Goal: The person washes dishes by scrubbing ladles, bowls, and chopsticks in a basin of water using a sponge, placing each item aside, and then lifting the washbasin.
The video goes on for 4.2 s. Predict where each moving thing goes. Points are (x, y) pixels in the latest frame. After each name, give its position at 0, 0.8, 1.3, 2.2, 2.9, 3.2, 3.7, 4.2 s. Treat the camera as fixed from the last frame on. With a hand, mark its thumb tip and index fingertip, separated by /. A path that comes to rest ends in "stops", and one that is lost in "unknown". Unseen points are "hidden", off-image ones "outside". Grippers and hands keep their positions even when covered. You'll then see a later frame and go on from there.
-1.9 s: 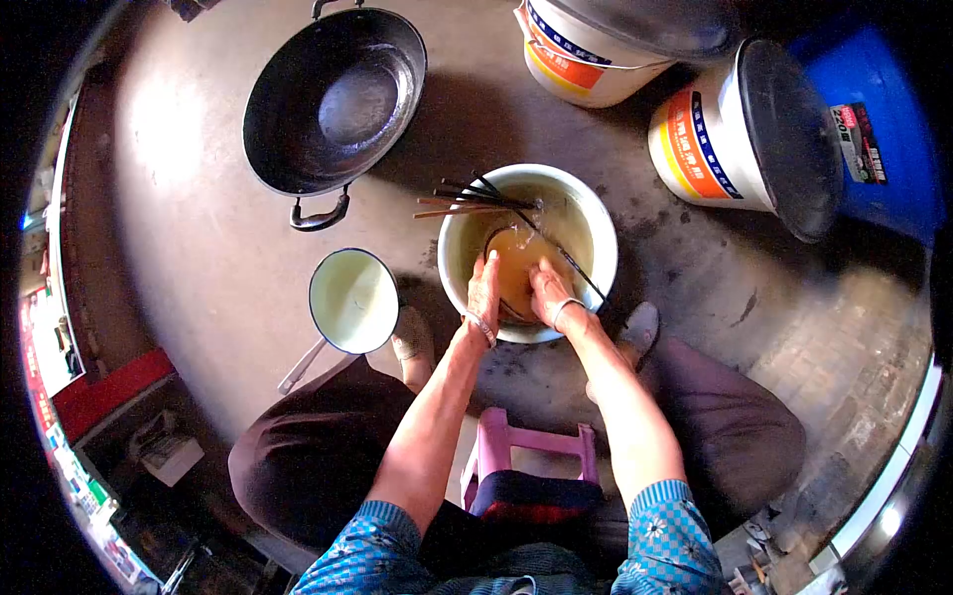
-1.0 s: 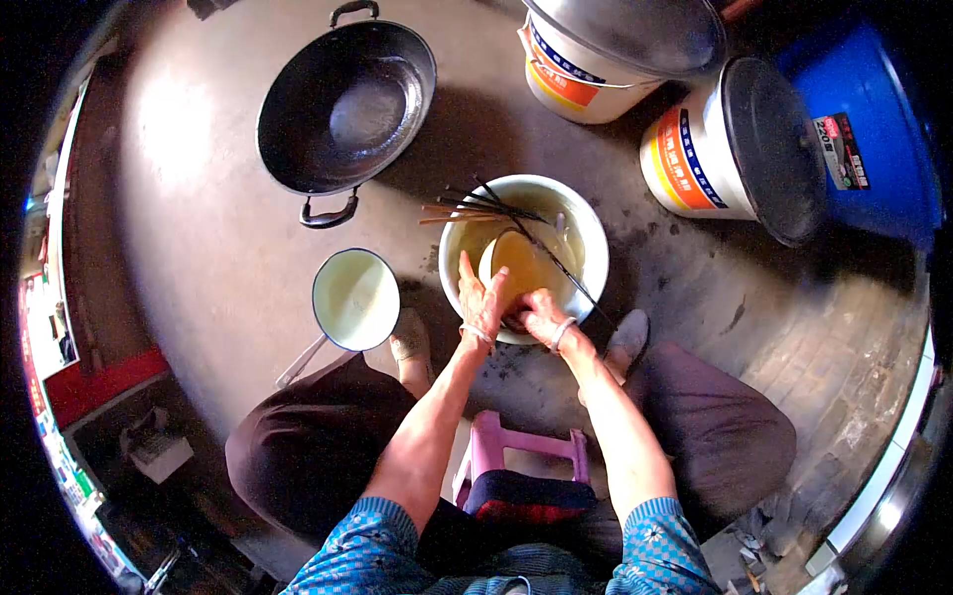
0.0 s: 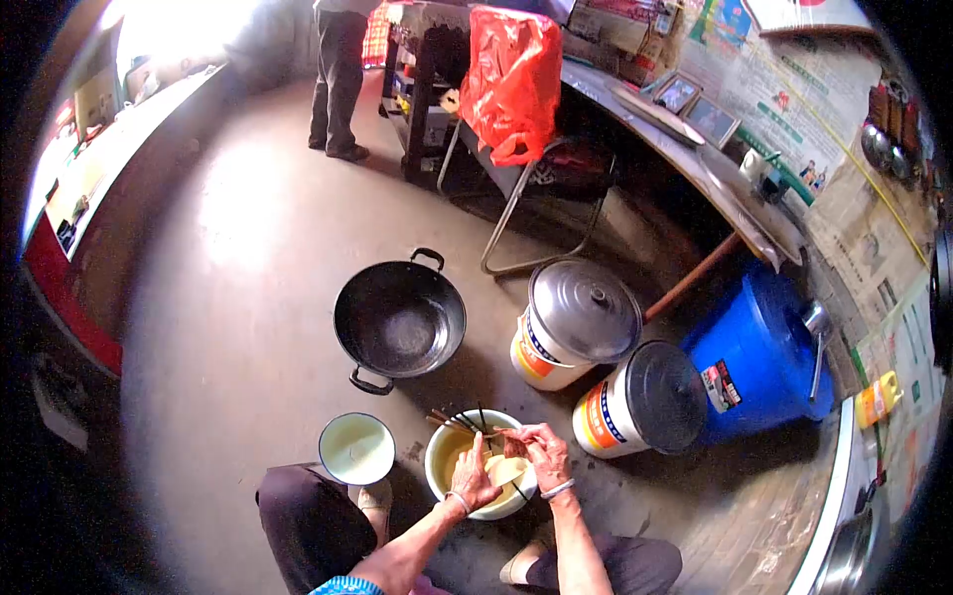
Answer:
yellow enamel bowl with dark rim: (503, 469) (484, 487) (496, 477) (514, 462) (488, 476) (501, 467) (512, 442) (504, 439)
reddish-orange dish sponge: (514, 445) (496, 483) (509, 483) (526, 483) (523, 479) (521, 477) (518, 474) (559, 482)
left hand: (499, 483)/(479, 433) (509, 483)/(480, 430) (516, 495)/(495, 438) (495, 459)/(474, 422) (491, 477)/(499, 427) (501, 476)/(492, 415) (485, 449)/(465, 405) (495, 463)/(469, 406)
right hand: (531, 443)/(527, 437) (512, 501)/(509, 497) (514, 482)/(510, 465) (527, 473)/(523, 467) (520, 464)/(506, 451) (521, 456)/(512, 443) (515, 466)/(519, 451) (572, 460)/(578, 450)

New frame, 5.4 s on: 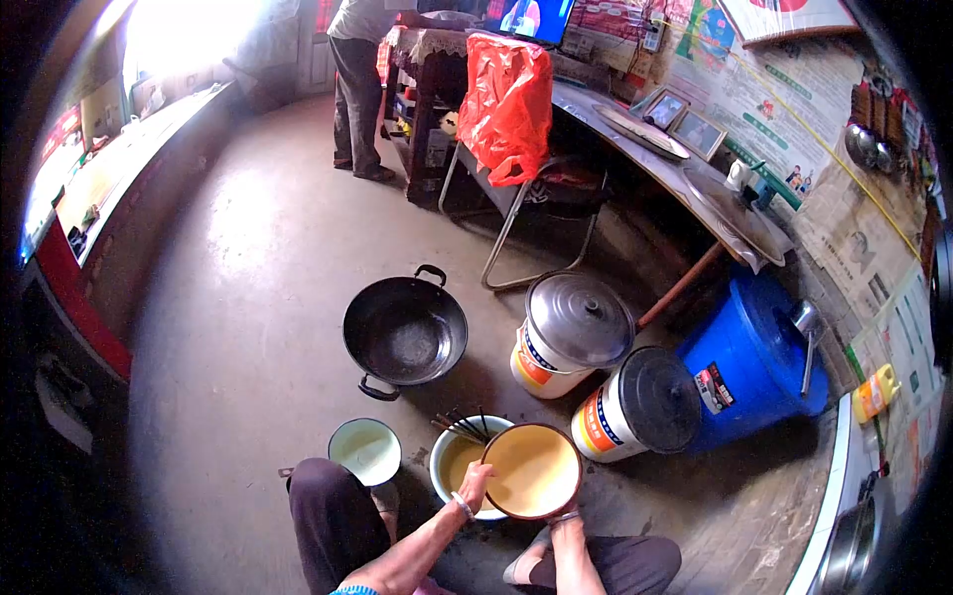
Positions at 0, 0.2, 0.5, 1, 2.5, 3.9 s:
yellow enamel bowl with dark rim: (532, 472) (523, 464) (501, 455) (473, 466) (503, 443) (365, 447)
reddish-orange dish sponge: hidden hidden hidden (593, 433) (621, 440) (577, 432)
left hand: (497, 470)/(507, 463) (488, 467)/(494, 467) (467, 448)/(475, 437) (469, 459)/(454, 457) (482, 456)/(493, 428) (346, 467)/(336, 468)
right hand: (561, 470)/(550, 462) (545, 467)/(535, 460) (541, 477)/(541, 470) (601, 427)/(592, 434) (629, 434)/(617, 447) (587, 419)/(576, 430)

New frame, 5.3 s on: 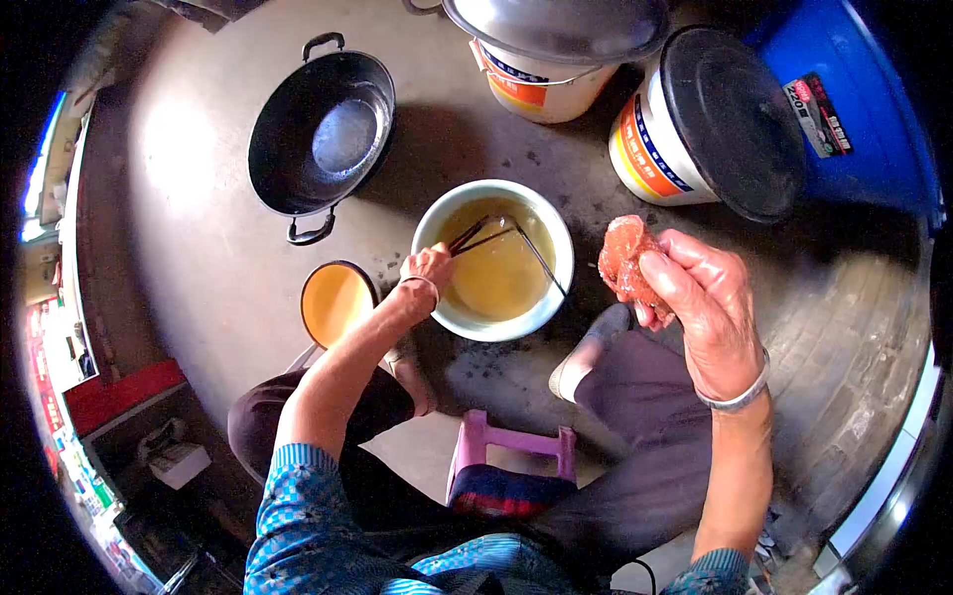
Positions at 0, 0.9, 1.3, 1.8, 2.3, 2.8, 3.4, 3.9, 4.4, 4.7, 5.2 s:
reddish-orange dish sponge: (628, 260) (658, 250) (637, 267) (583, 266) (506, 292) (420, 366) (479, 382) (515, 307) (560, 289) (519, 352) (513, 262)
bunch of dark chopsticks: (471, 238) (530, 267) (506, 328) (478, 321) (429, 367) (418, 446) (411, 425) (472, 412) (484, 426) (451, 394) (432, 435)
left hand: (444, 265)/(438, 258) (545, 258)/(543, 266) (516, 310)/(526, 317) (492, 318)/(495, 323) (448, 377)/(441, 392) (449, 445)/(448, 449) (426, 429)/(448, 430) (479, 424)/(482, 430) (474, 439)/(476, 437) (464, 409)/(472, 420) (446, 444)/(453, 449)
right hand: (651, 257)/(640, 286) (680, 243)/(660, 264) (663, 262)/(636, 285) (598, 243)/(574, 255) (514, 302)/(507, 294) (427, 378)/(426, 353) (502, 361)/(475, 330) (510, 283)/(518, 284) (559, 263)/(569, 261) (524, 355)/(516, 346) (517, 243)/(507, 243)

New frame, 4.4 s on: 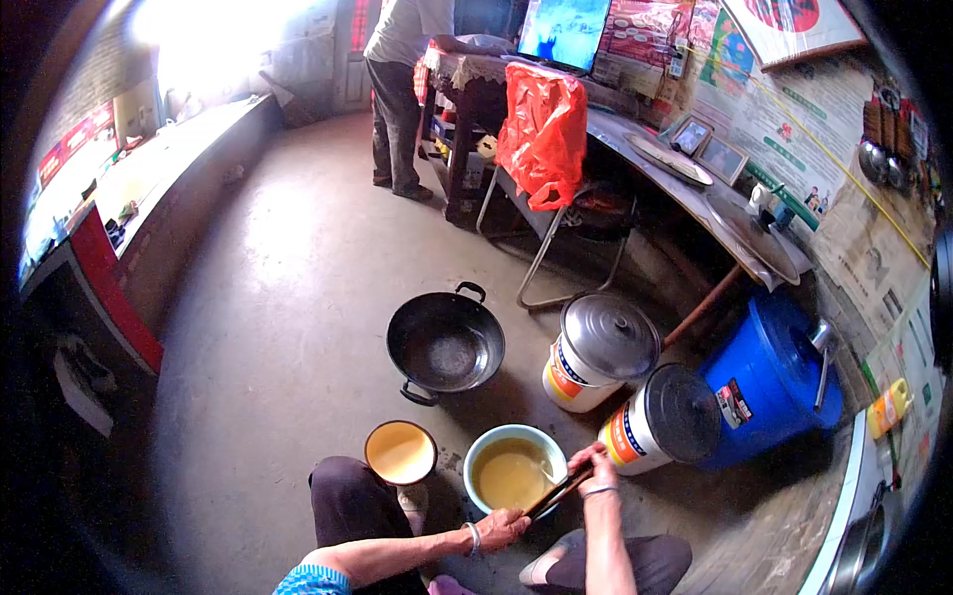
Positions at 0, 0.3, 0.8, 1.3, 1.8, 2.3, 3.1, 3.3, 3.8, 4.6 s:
reddish-orange dish sponge: (588, 458) (589, 453) (572, 442) (544, 463) (554, 459) (541, 465) (528, 472) (541, 468) (515, 463) (541, 465)
bunch of dark chopsticks: (554, 495) (533, 486) (535, 487) (550, 467) (557, 466) (522, 443) (497, 485) (494, 476) (518, 465) (503, 456)
left hand: (531, 518)/(521, 528) (521, 508)/(519, 519) (522, 509)/(516, 522) (534, 498)/(530, 509) (502, 471)/(523, 490) (501, 467)/(487, 442) (477, 499)/(470, 492) (485, 499)/(484, 498) (514, 480)/(511, 484) (473, 466)/(471, 462)
right hand: (592, 446)/(596, 446) (592, 453)/(588, 451) (578, 434)/(572, 434) (556, 459)/(554, 441) (566, 443)/(561, 446) (525, 482)/(530, 481) (529, 476)/(528, 464) (542, 476)/(544, 467) (512, 464)/(514, 457) (540, 458)/(539, 466)

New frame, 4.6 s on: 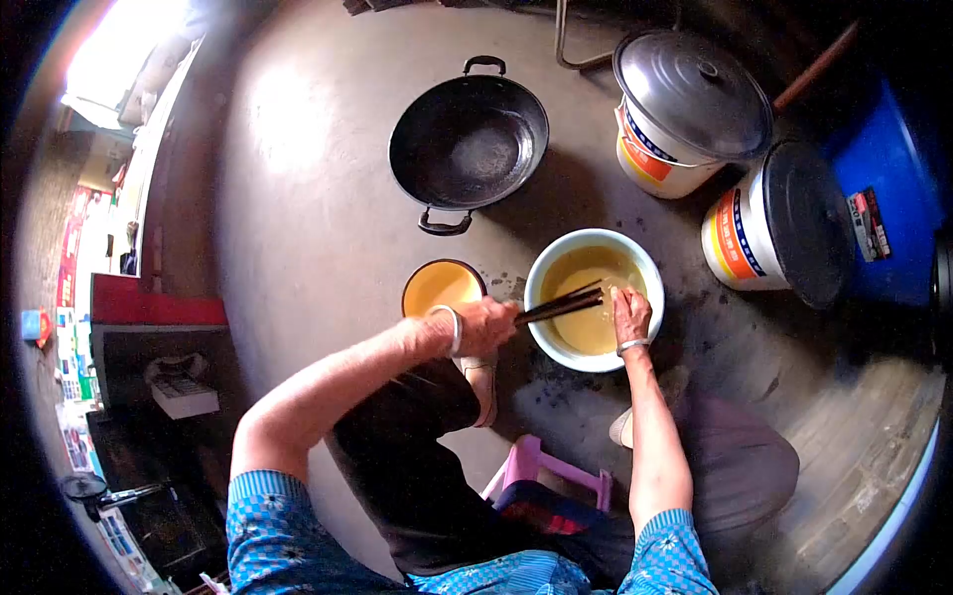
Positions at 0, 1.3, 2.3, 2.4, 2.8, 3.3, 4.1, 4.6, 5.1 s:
reddish-orange dish sponge: (621, 299) hidden hidden hidden hidden hidden hidden (596, 304) (595, 307)
bunch of dark chopsticks: (552, 308) (449, 294) stops
pair of metal spoons: (638, 295) (638, 295) hidden hidden hidden (603, 303) (590, 307) (590, 318) (589, 309)
left hand: (508, 334)/(506, 327) (446, 334)/(425, 320) (426, 290)/(422, 268) (448, 281)/(447, 262) (530, 310)/(534, 290) (575, 344)/(568, 343) (588, 334)/(596, 337) (596, 335)/(598, 346) (591, 329)/(595, 340)
right hand: (618, 290)/(618, 301) (605, 322)/(606, 319) (609, 320)/(611, 317) (614, 319)/(614, 315) (624, 294)/(624, 294) (624, 322)/(624, 326) (629, 331)/(627, 345) (601, 309)/(601, 306) (610, 312)/(604, 308)

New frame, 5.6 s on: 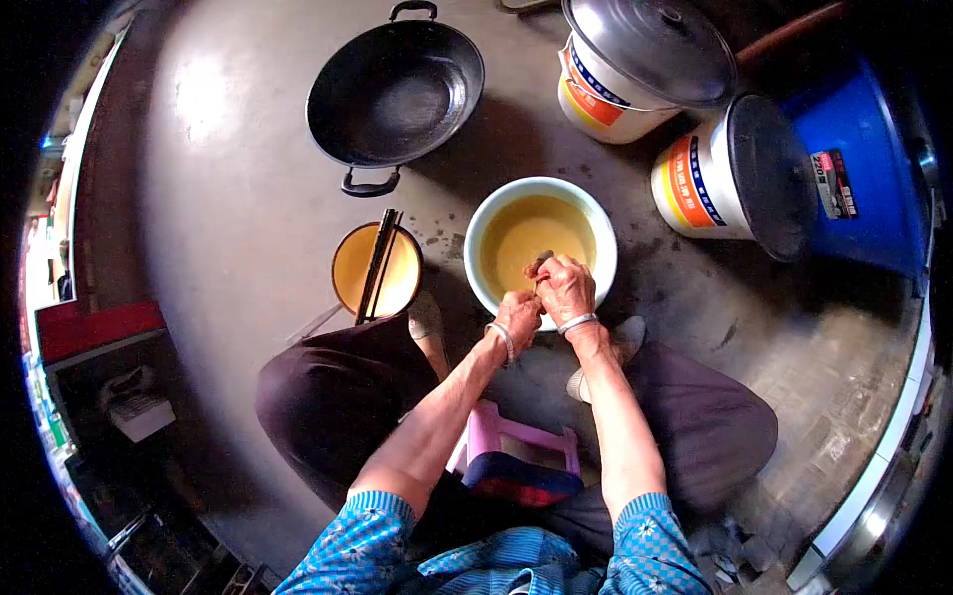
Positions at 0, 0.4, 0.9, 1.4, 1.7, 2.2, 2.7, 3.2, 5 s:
reddish-orange dish sponge: (538, 268) (603, 243) (542, 270) (549, 261) (556, 295) (538, 307) (550, 294) hidden hidden
pair of metal spoons: (541, 271) (556, 264) (563, 254) (572, 259) (564, 274) (538, 273) (534, 263) (541, 275) (606, 246)
left hand: (543, 296)/(547, 310) (546, 288)/(548, 301) (558, 285)/(559, 298) (561, 287)/(564, 306) (552, 266)/(547, 255) (536, 241)/(536, 253) (532, 246)/(530, 250) (537, 258)/(535, 260) (577, 243)/(576, 246)
right hand: (547, 275)/(542, 276) (609, 247)/(603, 242) (562, 264)/(553, 253) (566, 262)/(552, 255) (564, 268)/(553, 270) (536, 303)/(525, 290) (549, 298)/(554, 293) (562, 274)/(566, 284) (679, 305)/(669, 288)

